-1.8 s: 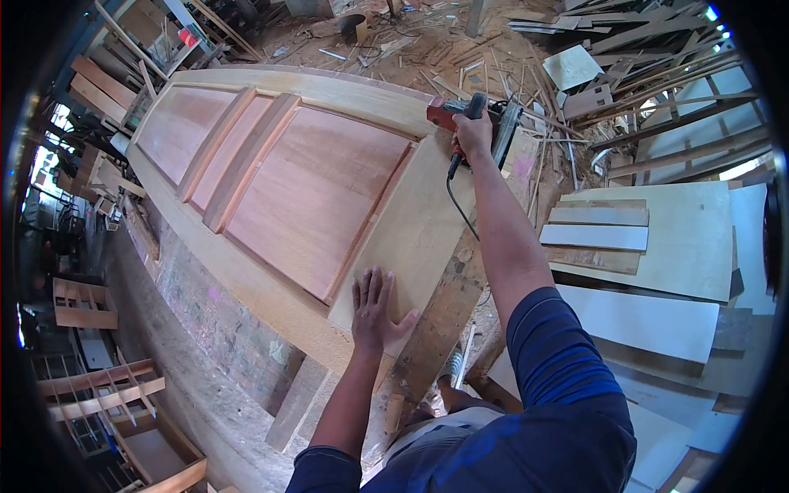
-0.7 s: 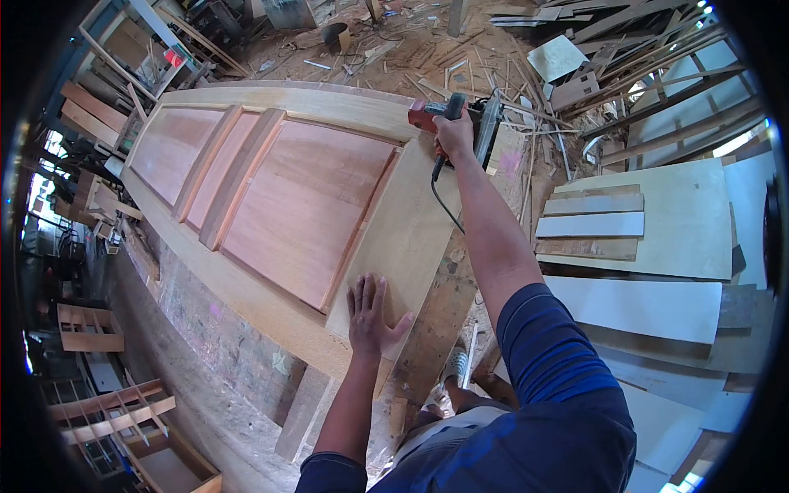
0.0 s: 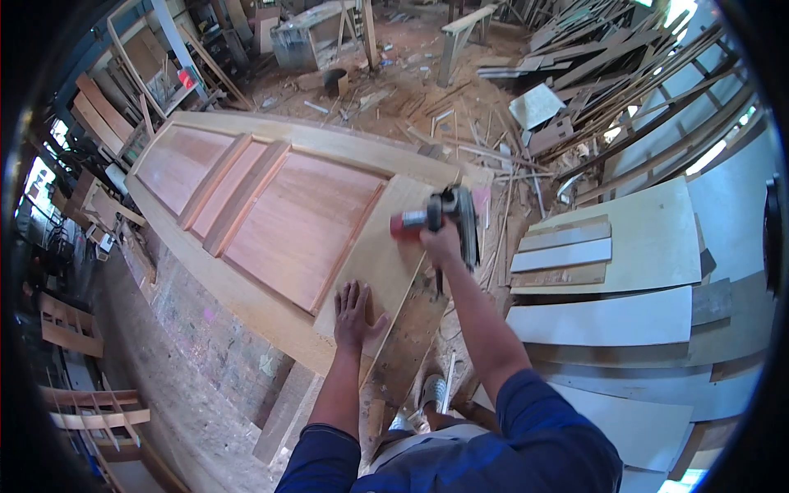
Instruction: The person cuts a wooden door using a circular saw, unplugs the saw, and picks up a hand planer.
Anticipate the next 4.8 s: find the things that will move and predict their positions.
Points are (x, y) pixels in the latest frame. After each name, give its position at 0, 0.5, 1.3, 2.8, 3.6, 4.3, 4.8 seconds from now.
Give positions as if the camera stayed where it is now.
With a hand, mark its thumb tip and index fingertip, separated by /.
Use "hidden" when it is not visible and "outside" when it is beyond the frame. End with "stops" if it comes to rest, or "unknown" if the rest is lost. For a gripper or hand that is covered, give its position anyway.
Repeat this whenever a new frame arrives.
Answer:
red circular saw: (439, 223) (531, 392) outside outside (155, 434) (147, 372) (168, 375)
left hand: (384, 316)/(365, 285) (378, 313)/(371, 295) outside outside (120, 455)/(123, 458) (137, 378)/(140, 378) (160, 386)/(162, 387)
right hand: (423, 230)/(428, 216) (526, 378)/(528, 372) outside outside (173, 439)/(165, 423) (156, 389)/(156, 378) (178, 386)/(181, 377)

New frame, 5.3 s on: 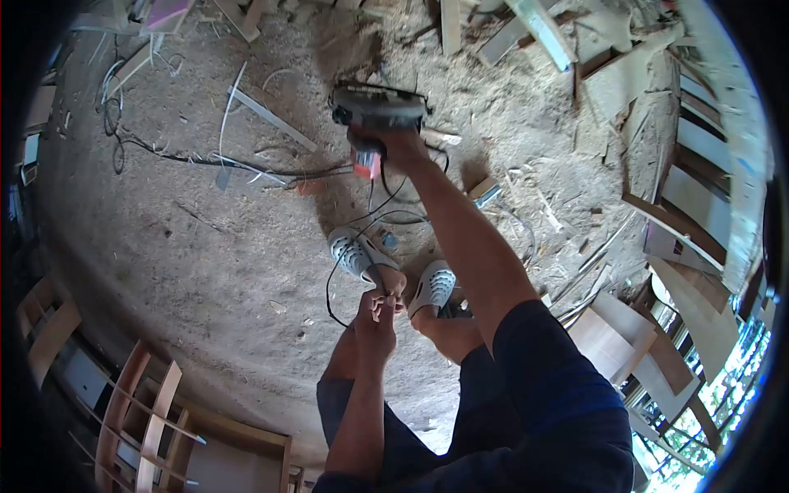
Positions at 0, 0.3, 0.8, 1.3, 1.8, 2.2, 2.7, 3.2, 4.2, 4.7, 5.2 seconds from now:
beige two-socket power strip: (486, 192) (486, 192) (482, 187) (521, 255) hidden hidden hidden hidden hidden hidden hidden
left hand: (390, 299)/(390, 294) (391, 287)/(389, 282) (415, 275)/(411, 269) (483, 312)/(447, 268) unknown
right hand: (374, 147)/(358, 126) (401, 146)/(386, 128) (480, 198)/(490, 192) (526, 274)/(535, 250) unknown

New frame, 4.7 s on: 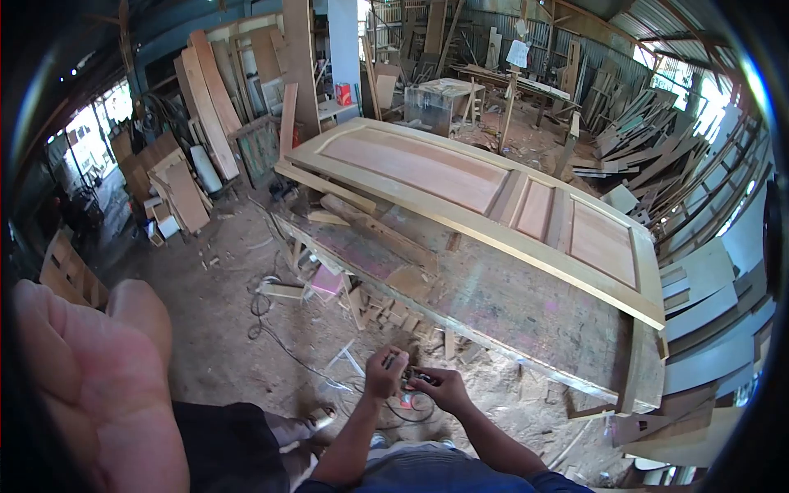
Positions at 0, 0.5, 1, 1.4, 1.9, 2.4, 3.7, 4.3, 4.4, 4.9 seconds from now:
beige two-socket power strip: (397, 366) (386, 369) (345, 347) (348, 340) (340, 345) (274, 310) (265, 283) stops
left hand: (403, 354)/(403, 358) (372, 342)/(383, 348) (317, 324)/(334, 323) (318, 315)/(336, 314) (299, 325)/(324, 320) (238, 297)/(260, 290) (193, 315)/(194, 324) (178, 246)/(178, 250) (183, 237)/(183, 240) (244, 186)/(246, 188)
right hand: (411, 384)/(415, 370) (427, 368)/(431, 358) (539, 300)/(528, 300) (472, 346)/(473, 339) (451, 365)/(455, 349) (342, 335)/(340, 330) (285, 282)/(294, 281) (242, 249)/(248, 250) (236, 231)/(240, 234) (262, 198)/(263, 201)

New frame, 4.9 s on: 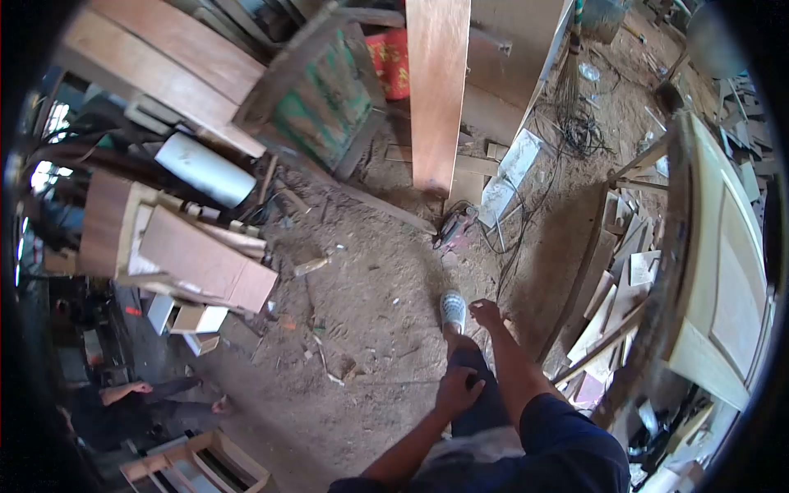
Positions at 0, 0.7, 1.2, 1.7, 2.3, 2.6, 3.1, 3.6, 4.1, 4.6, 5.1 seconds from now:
dark red electric hand planer: (454, 227) (454, 228) (509, 280) outside hidden outside outside (667, 489) (697, 446) (697, 452) (697, 452)
left hand: (484, 385)/(476, 373) (484, 317)/(480, 308) (449, 354)/(448, 346) outside (445, 486)/(441, 490) outside outside outside unknown
right hand: (468, 306)/(469, 307) (457, 225)/(458, 223) (510, 314)/(519, 290) outside unknown

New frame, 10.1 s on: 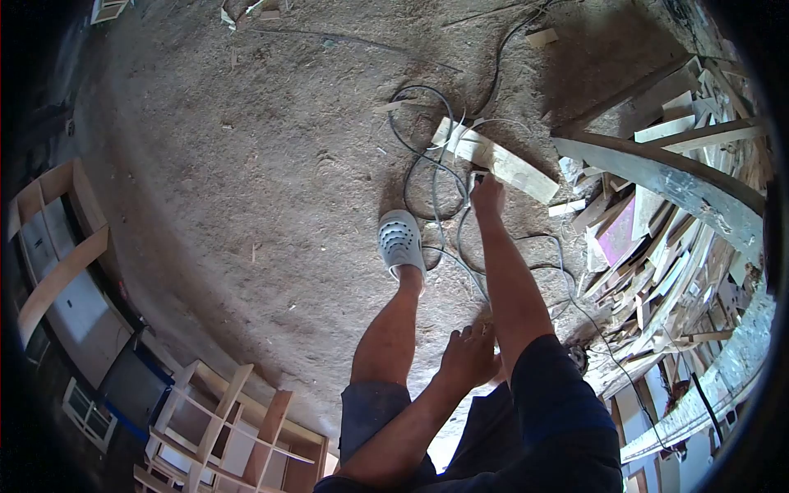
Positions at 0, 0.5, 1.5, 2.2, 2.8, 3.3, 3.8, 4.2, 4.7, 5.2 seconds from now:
left hand: (500, 352)/(489, 324) (509, 362)/(511, 339) outside/(648, 481) unknown
right hand: (474, 181)/(481, 183) (542, 346)/(552, 324) (689, 452)/(678, 452) unknown

